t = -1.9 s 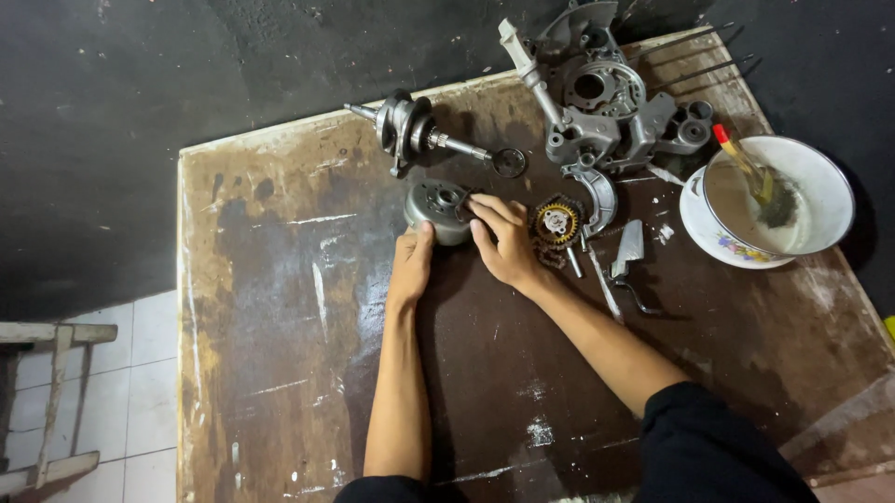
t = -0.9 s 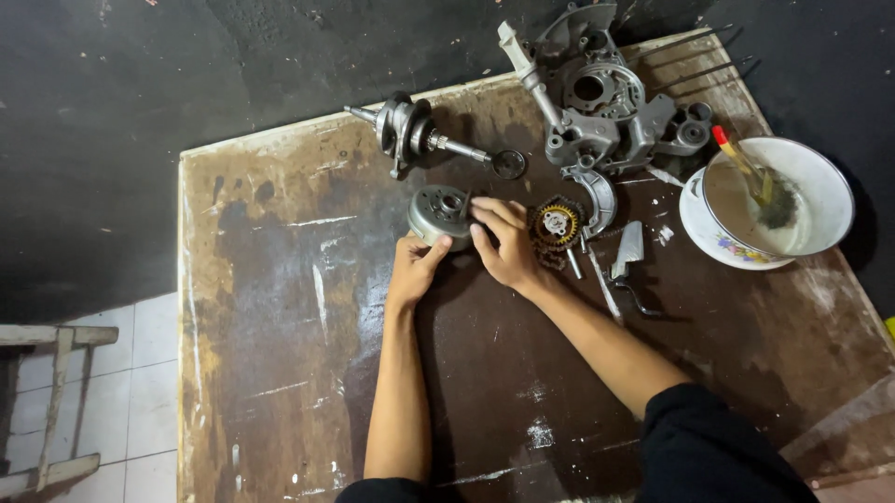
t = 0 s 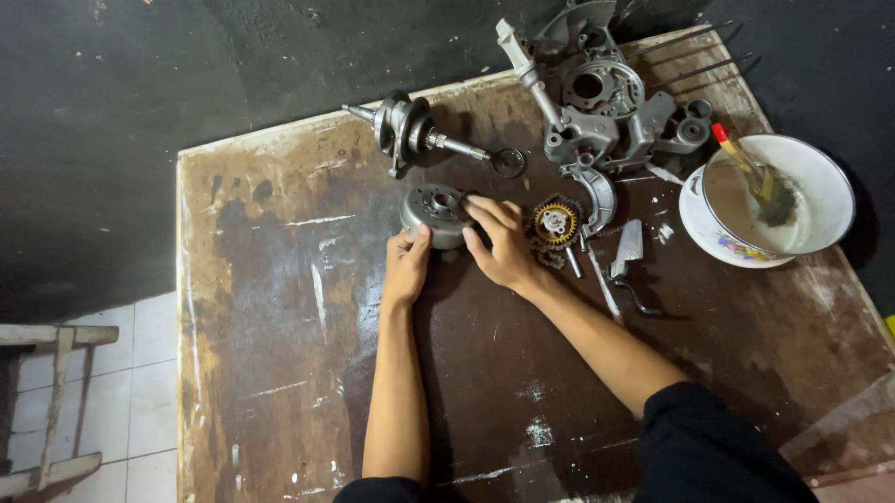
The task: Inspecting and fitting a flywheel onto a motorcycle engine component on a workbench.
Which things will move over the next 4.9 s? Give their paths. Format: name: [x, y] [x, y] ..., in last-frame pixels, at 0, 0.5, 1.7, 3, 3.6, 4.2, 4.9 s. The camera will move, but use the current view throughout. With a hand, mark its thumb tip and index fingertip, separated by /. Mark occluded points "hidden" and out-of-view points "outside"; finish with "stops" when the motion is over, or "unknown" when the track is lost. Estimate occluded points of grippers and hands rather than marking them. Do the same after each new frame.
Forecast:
small folded dark sandpaper piece: [466, 207] [453, 223] [459, 214] [446, 239] [450, 226] [462, 211] [452, 220]
right hand: [466, 230]/[467, 206] [466, 254]/[459, 230] [465, 236]/[465, 220] [456, 263]/[455, 232] [465, 245]/[458, 226] [464, 235]/[466, 211] [461, 243]/[460, 219]

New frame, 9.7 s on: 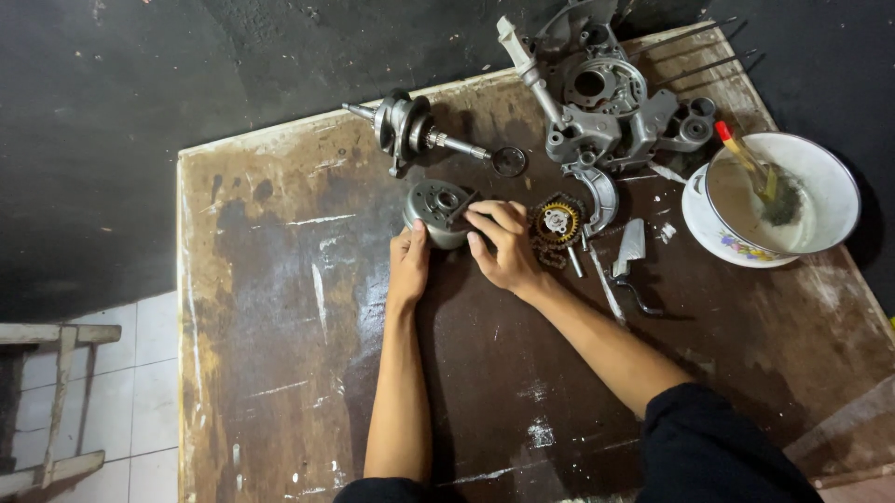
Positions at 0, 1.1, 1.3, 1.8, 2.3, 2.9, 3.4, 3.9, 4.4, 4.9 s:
small folded dark sandpaper piece: [463, 208] [466, 209] [465, 210] [467, 211] [467, 211] [466, 213] [466, 210] [458, 227] [462, 209] [449, 237]
right hand: [470, 234]/[468, 214] [472, 232]/[470, 214] [473, 233]/[471, 213] [474, 234]/[472, 217] [474, 232]/[473, 215] [473, 235]/[472, 218] [473, 231]/[471, 212] [465, 255]/[462, 229] [469, 237]/[468, 218] [463, 260]/[460, 233]

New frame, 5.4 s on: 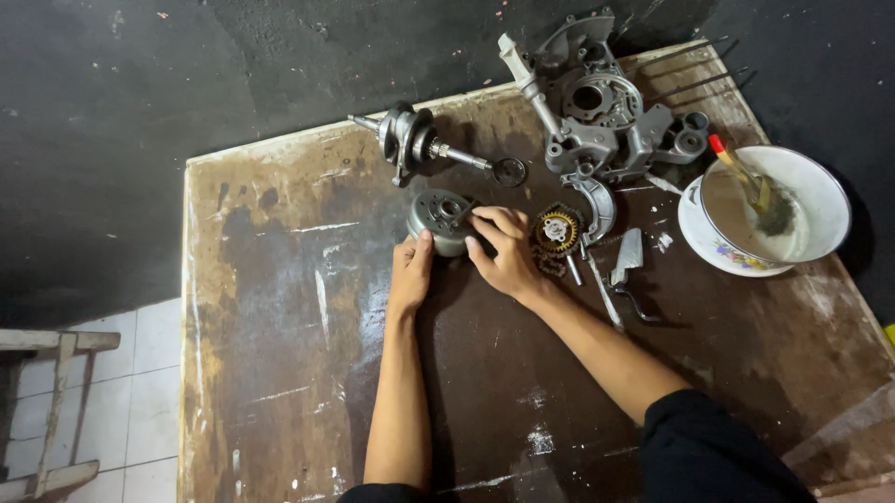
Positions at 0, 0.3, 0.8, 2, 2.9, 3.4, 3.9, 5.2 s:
small folded dark sandpaper piece: [466, 218] [462, 217] [464, 216] [461, 219] [520, 166] [765, 172] hidden [478, 189]
left hand: [424, 231]/[446, 243] [425, 230]/[446, 244] [426, 230]/[446, 247] [425, 231]/[448, 242] [425, 225]/[432, 252] [427, 227]/[429, 262] [429, 231]/[433, 263] [432, 234]/[447, 248]
right hand: [467, 242]/[470, 221] [468, 241]/[470, 221] [471, 238]/[472, 220] [473, 240]/[473, 222] [535, 177]/[538, 180] [750, 181]/[760, 186] [741, 213]/[740, 204] [480, 201]/[483, 211]

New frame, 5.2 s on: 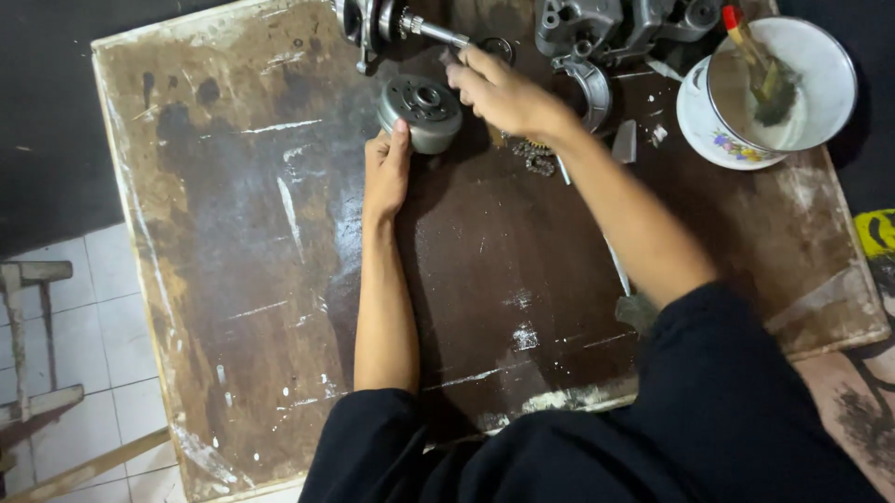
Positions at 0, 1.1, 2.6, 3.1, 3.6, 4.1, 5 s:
round gray metal flywheel: [421, 113] [416, 76] stops
small folded dark sandpaper piece: [453, 61] [439, 79] [440, 70] [443, 66] [430, 91] [445, 72] [448, 66]
left hand: [401, 121]/[419, 139] [398, 88]/[421, 99] [396, 91]/[416, 119] [394, 91]/[412, 120] [395, 90]/[419, 112] [398, 87]/[424, 100] [396, 90]/[422, 110]
right hand: [456, 77]/[459, 90] [450, 115]/[446, 80] [436, 125]/[443, 73] [437, 123]/[447, 73] [436, 131]/[438, 84] [440, 126]/[449, 72] [439, 121]/[451, 67]

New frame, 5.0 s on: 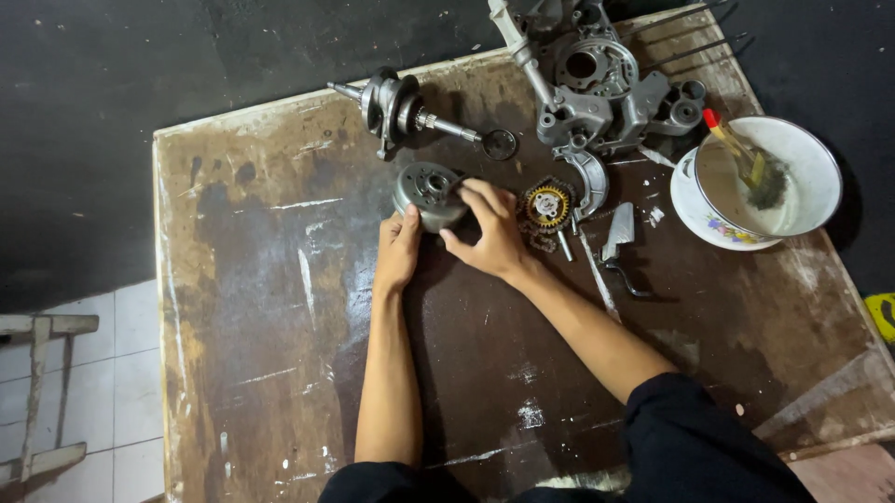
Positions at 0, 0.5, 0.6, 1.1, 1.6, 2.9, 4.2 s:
small folded dark sandpaper piece: [456, 191] [438, 219] [459, 190] [438, 215] [450, 200] [447, 209] [443, 206]
left hand: [411, 207]/[434, 221] [410, 208]/[429, 225] [411, 207]/[434, 217] [409, 208]/[432, 221] [410, 208]/[429, 224] [428, 218]/[437, 228] [420, 210]/[433, 209]
right hand: [446, 235]/[458, 193] [443, 244]/[447, 209] [447, 236]/[455, 197] [442, 245]/[447, 209] stops

